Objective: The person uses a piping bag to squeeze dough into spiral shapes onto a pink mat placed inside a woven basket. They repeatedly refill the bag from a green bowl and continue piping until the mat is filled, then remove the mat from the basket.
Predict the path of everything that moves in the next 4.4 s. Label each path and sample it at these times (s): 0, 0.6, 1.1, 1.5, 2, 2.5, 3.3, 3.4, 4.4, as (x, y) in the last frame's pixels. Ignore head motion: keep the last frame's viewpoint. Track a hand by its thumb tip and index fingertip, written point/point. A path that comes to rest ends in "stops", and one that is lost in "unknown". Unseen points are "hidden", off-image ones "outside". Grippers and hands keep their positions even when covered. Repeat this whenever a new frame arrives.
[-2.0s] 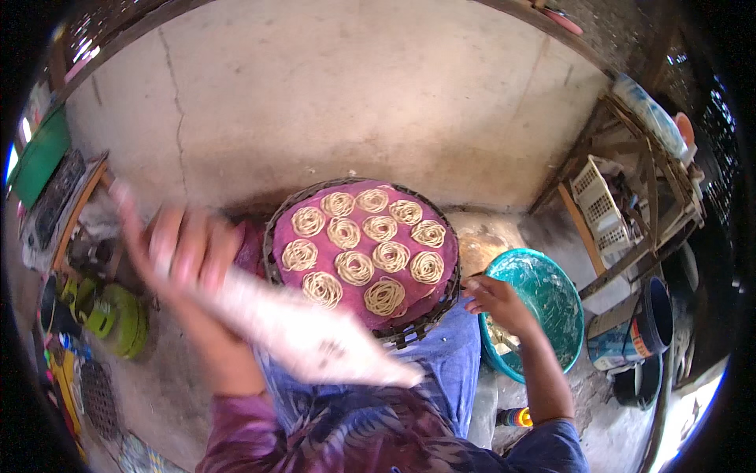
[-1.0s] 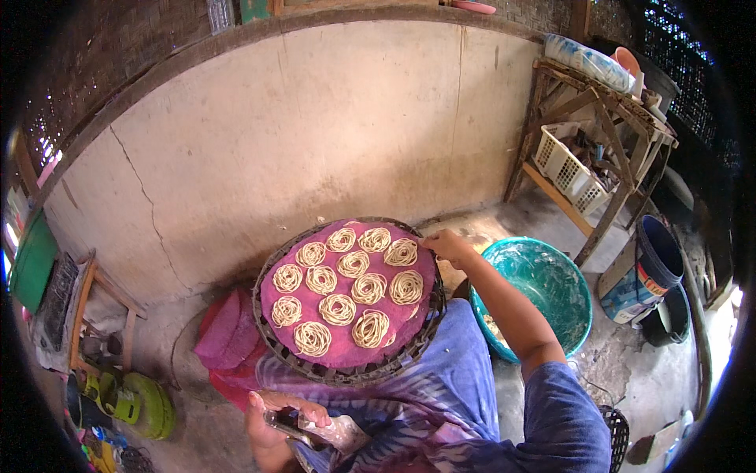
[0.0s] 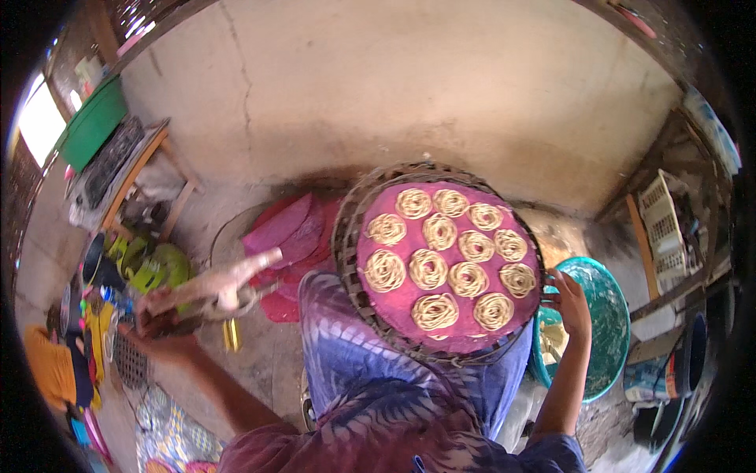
hand-held dough press: (213, 296) (272, 300) stops
pink mat with dough spirals: (446, 263) (449, 267) (448, 262) (448, 263) (450, 260) (525, 243) outside outside outside
left hand: (127, 326)/(153, 299) (237, 294)/(231, 291) (359, 312)/(354, 303) (362, 314)/(358, 306) (367, 307)/(363, 304) (393, 267)/(388, 267) outside/(549, 471) outside (490, 423)/(494, 419)
right hand: (558, 273)/(548, 273) (574, 270)/(570, 268) (506, 204)/(504, 201) (500, 197)/(502, 197) (501, 194)/(502, 192) (565, 155)/(563, 153) unknown

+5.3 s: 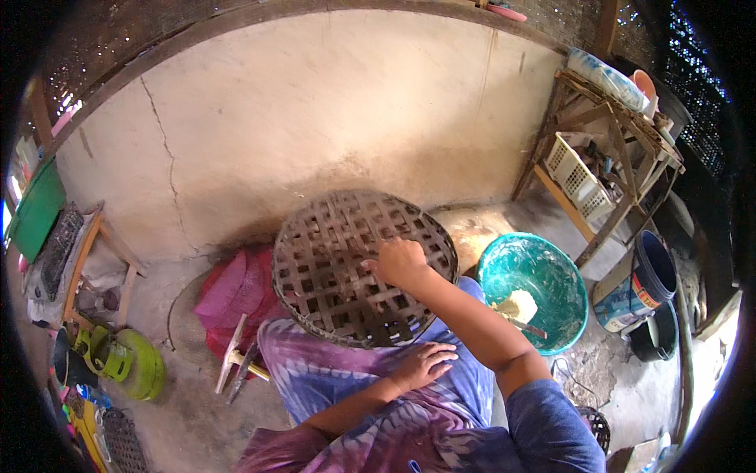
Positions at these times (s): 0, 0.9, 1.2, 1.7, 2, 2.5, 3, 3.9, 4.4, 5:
dark woven bamboo tray: (365, 268) (365, 266) (365, 266) (365, 266) (364, 270) (506, 261) (594, 464) (554, 465) stops
left hand: (450, 367)/(455, 356) (446, 361)/(450, 352) (446, 361)/(450, 352) (448, 361)/(451, 352) (445, 362)/(446, 350) (436, 361)/(438, 351) (431, 350)/(429, 348) stops

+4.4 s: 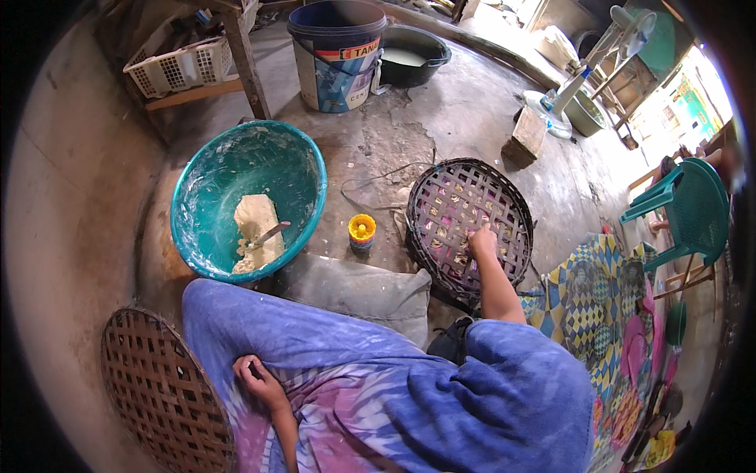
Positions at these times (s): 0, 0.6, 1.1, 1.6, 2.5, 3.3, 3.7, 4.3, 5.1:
dark woven bamboo tray: (470, 227) (471, 227) (411, 236) stops
brown woven bamboo tray: (168, 393) (168, 393) (168, 393) (173, 383) (172, 378) (173, 388) (176, 384) stops
plain pink mat: outside outside outside outside outside outside hidden (134, 449) outside
left hand: (253, 359)/(252, 359) (256, 357)/(256, 357) (270, 352)/(264, 350) outside outside outside unknown
right hand: (469, 231)/(485, 229) (470, 231)/(485, 221) (269, 328)/(266, 331) (258, 362)/(257, 361) (269, 361)/(239, 357) (257, 375)/(238, 376) (262, 369)/(262, 358) (259, 370)/(257, 363) (266, 362)/(238, 361)

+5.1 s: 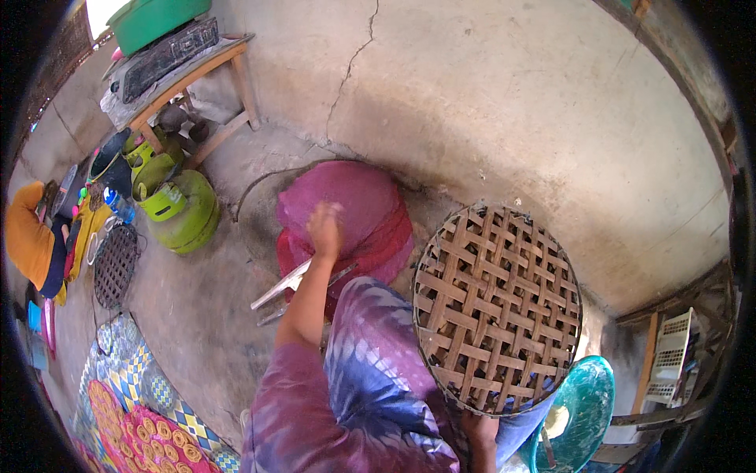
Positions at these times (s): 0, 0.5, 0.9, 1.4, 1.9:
plain red mat: (378, 246) (382, 245) (394, 199) (591, 277) (535, 337)
left hand: (333, 219)/(333, 213) (365, 238)/(363, 235) (360, 149)/(361, 141) (557, 156)/(574, 124) (456, 276)/(461, 246)
right hand: (464, 408)/(478, 385) (461, 409)/(475, 386) (460, 404)/(466, 394) (459, 404)/(461, 400) (457, 403)/(460, 399)

